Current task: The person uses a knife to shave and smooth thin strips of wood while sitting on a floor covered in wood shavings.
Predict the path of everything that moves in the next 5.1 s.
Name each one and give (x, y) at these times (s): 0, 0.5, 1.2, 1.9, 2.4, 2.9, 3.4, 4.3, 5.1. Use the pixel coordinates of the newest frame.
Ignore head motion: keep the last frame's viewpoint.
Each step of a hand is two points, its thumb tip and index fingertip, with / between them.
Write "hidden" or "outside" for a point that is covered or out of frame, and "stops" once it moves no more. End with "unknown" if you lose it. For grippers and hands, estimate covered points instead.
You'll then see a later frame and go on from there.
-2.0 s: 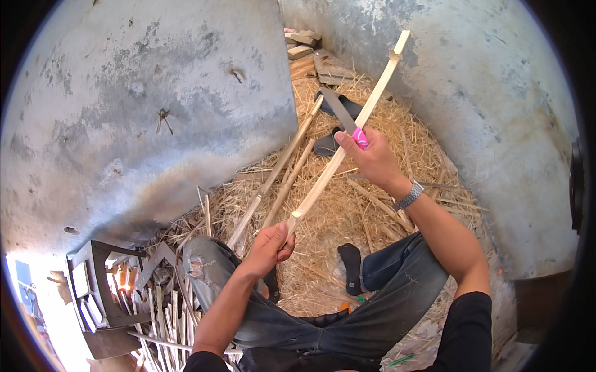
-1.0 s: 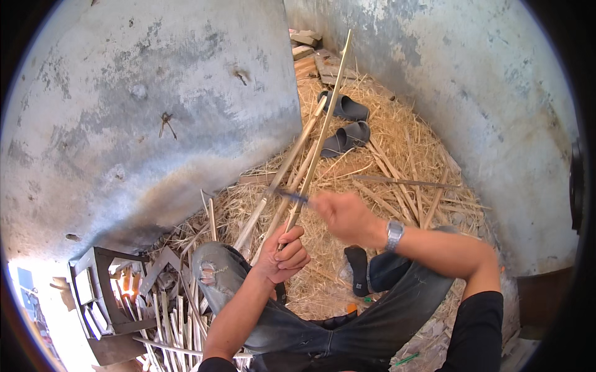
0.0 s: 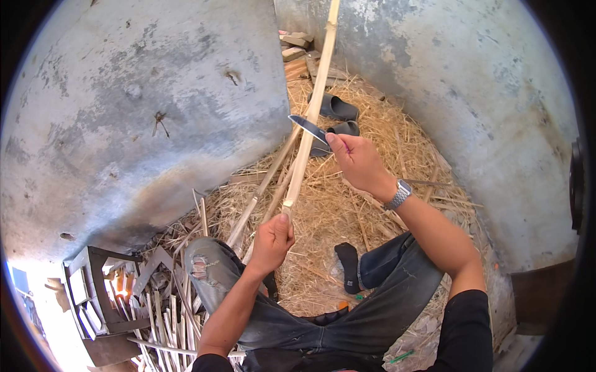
long flat bamboo strip: (315, 107) (309, 112) (310, 101) (351, 119) (359, 124) (354, 140) (340, 146) (313, 113) (360, 124)
knife with pink handle: (322, 137) (295, 194) (310, 160) (377, 110) (389, 106) (382, 97) (339, 132) (324, 137) (356, 130)
left hand: (284, 214)/(290, 236) (284, 216)/(287, 238) (284, 212)/(287, 231) (301, 231)/(298, 246) (303, 226)/(309, 220) (292, 229)/(315, 228) (290, 225)/(309, 222) (280, 212)/(296, 199) (307, 237)/(303, 247)
right hand: (328, 139)/(335, 157) (301, 196)/(315, 204) (309, 164)/(315, 185) (356, 120)/(354, 129) (367, 115)/(365, 124) (387, 98)/(389, 124) (347, 136)/(354, 153) (324, 149)/(329, 164) (344, 144)/(348, 157)

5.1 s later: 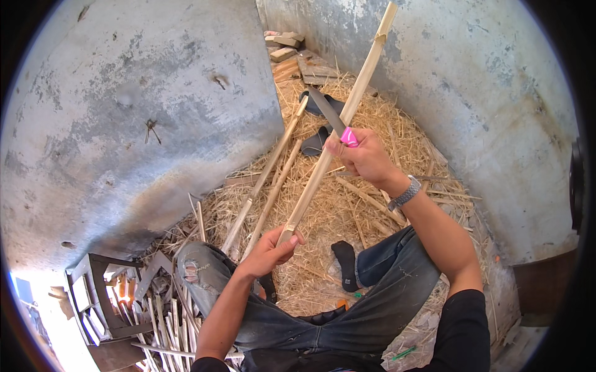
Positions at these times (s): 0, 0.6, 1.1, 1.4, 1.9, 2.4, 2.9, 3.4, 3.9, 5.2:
long flat bamboo strip: (345, 121) (343, 126) (343, 130) (348, 132) (338, 128) (340, 141) (313, 118) (331, 132) (341, 139) (326, 140)
knife with pink handle: (340, 127) (342, 128) (335, 132) (355, 115) (332, 134) (354, 107) (313, 138) (379, 93) (377, 90) (343, 114)
left hand: (297, 237)/(294, 247) (292, 226)/(295, 217) (283, 222)/(282, 222) (231, 204)/(235, 206) (291, 233)/(300, 214) (291, 239)/(288, 216) (279, 226)/(286, 205) (276, 225)/(288, 217) (282, 228)/(294, 225) (273, 230)/(285, 218)
right hand: (328, 142)/(334, 156) (330, 139)/(338, 151) (324, 144)/(332, 158) (340, 130)/(346, 143) (321, 147)/(328, 162) (356, 111)/(365, 135) (317, 139)/(330, 160) (388, 93)/(380, 121) (386, 93)/(381, 104) (340, 124)/(353, 143)

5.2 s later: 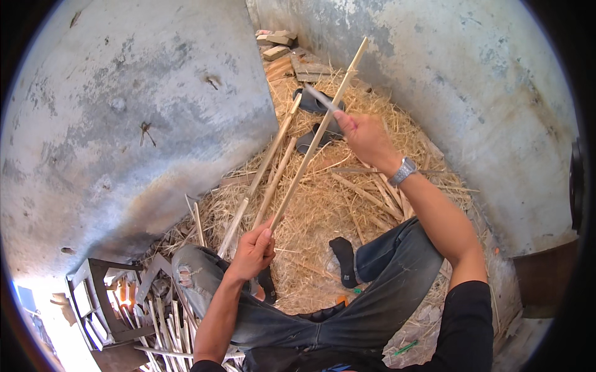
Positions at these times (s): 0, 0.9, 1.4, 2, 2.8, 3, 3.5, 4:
long flat bamboo strip: (319, 137) (316, 143) (316, 138) (333, 147) (280, 143) (309, 137) (328, 142) (327, 143)
knife with pink handle: (334, 110) (351, 102) (371, 96) (399, 87) (437, 89) (381, 95) (350, 112) (341, 120)
left hand: (268, 228)/(280, 216) (262, 232)/(276, 224) (261, 231)/(275, 221) (271, 235)/(274, 219) (246, 226)/(258, 223) (260, 227)/(274, 225) (271, 229)/(285, 224) (271, 229)/(283, 223)
right hand: (332, 120)/(346, 139) (352, 107)/(367, 129) (361, 101)/(371, 120) (379, 94)/(375, 104) (419, 92)/(425, 104) (366, 102)/(384, 117) (336, 125)/(352, 130) (325, 146)/(343, 137)

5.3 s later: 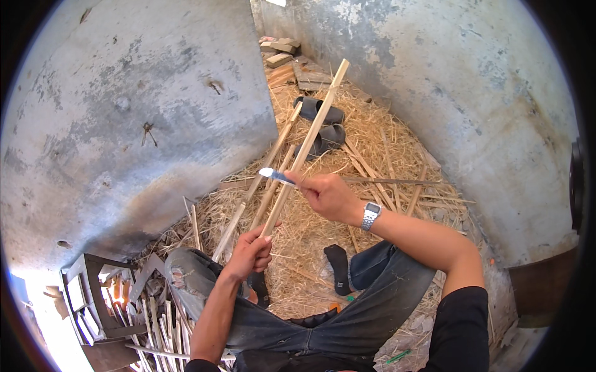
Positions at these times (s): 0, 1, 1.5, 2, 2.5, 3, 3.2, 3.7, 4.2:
long flat bamboo strip: (306, 149) (316, 155) (285, 133) (302, 134) (320, 138) (329, 148) (316, 146) (291, 137) (292, 132)
knife with pink handle: (292, 183) (331, 132) (269, 211) (295, 168) (312, 137) (366, 97) (332, 122) (279, 189) (274, 203)
left hand: (269, 238)/(279, 224) (284, 252)/(293, 230) (270, 228)/(279, 217) (256, 217)/(283, 212) (275, 226)/(283, 222) (279, 238)/(287, 222) (279, 229)/(287, 212) (266, 217)/(274, 202) (262, 216)/(275, 200)
right hand: (304, 191)/(287, 172) (335, 137)/(325, 121) (283, 215)/(263, 201) (295, 177)/(288, 154) (314, 149)/(311, 129) (369, 104)/(370, 88) (338, 131)/(334, 114) (291, 194)/(276, 179) (286, 209)/(272, 191)

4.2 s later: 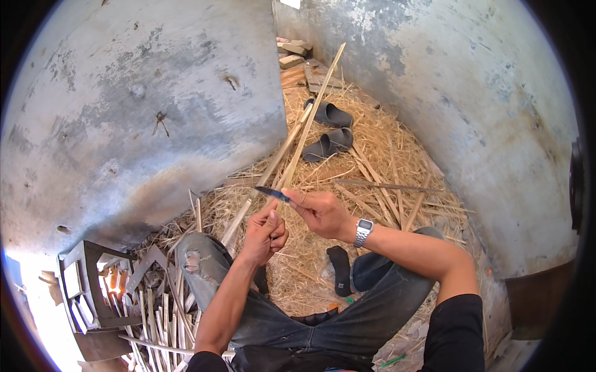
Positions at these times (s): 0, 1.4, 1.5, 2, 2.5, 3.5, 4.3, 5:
long flat bamboo strip: (306, 130) (268, 118) (285, 122) (338, 140) (311, 122) (316, 130) (327, 142) (322, 136)
knife with pink handle: (286, 198) (296, 207) (315, 167) (380, 102) (298, 185) (334, 140) (322, 138) (278, 201)
left hand: (273, 211)/(285, 196) (253, 201)/(254, 186) (258, 207)/(261, 192) (279, 231)/(283, 214) (270, 210)/(283, 201) (268, 216)/(285, 209) (276, 219)/(293, 214) (255, 208)/(292, 208)
right hand: (297, 205)/(284, 187) (302, 221)/(284, 194) (314, 183)/(308, 156) (382, 113)/(383, 94) (307, 193)/(293, 174) (337, 150)/(333, 127) (334, 156)/(327, 133) (296, 205)/(280, 182)

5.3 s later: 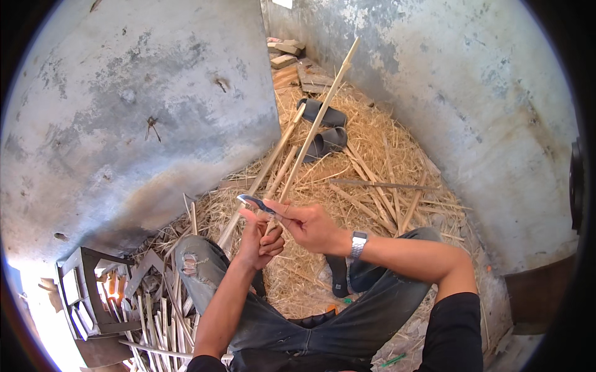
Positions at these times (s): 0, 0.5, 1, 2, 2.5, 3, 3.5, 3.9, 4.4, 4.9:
long flat bamboo strip: (312, 135) (319, 139) (320, 148) (344, 138) (347, 136) (353, 136) (335, 138) (293, 124) (293, 131) (292, 133)
knife with pink handle: (268, 210) (311, 156) (308, 160) (325, 145) (324, 143) (346, 134) (327, 137) (279, 187) (276, 180) (281, 172)
left hand: (241, 205)/(288, 204) (251, 209)/(291, 207) (294, 220)/(302, 221) (293, 218)/(296, 215) (250, 203)/(260, 202) (281, 226)/(300, 220) (298, 231)/(297, 233) (275, 218)/(273, 216) stops
right hand: (285, 218)/(266, 201) (305, 169)/(310, 139) (304, 174)/(306, 142) (320, 160)/(325, 128) (319, 157)/(324, 124) (335, 147)/(344, 116) (329, 148)/(326, 126) (294, 196)/(274, 177) (297, 191)/(279, 175) (299, 186)/(283, 169)

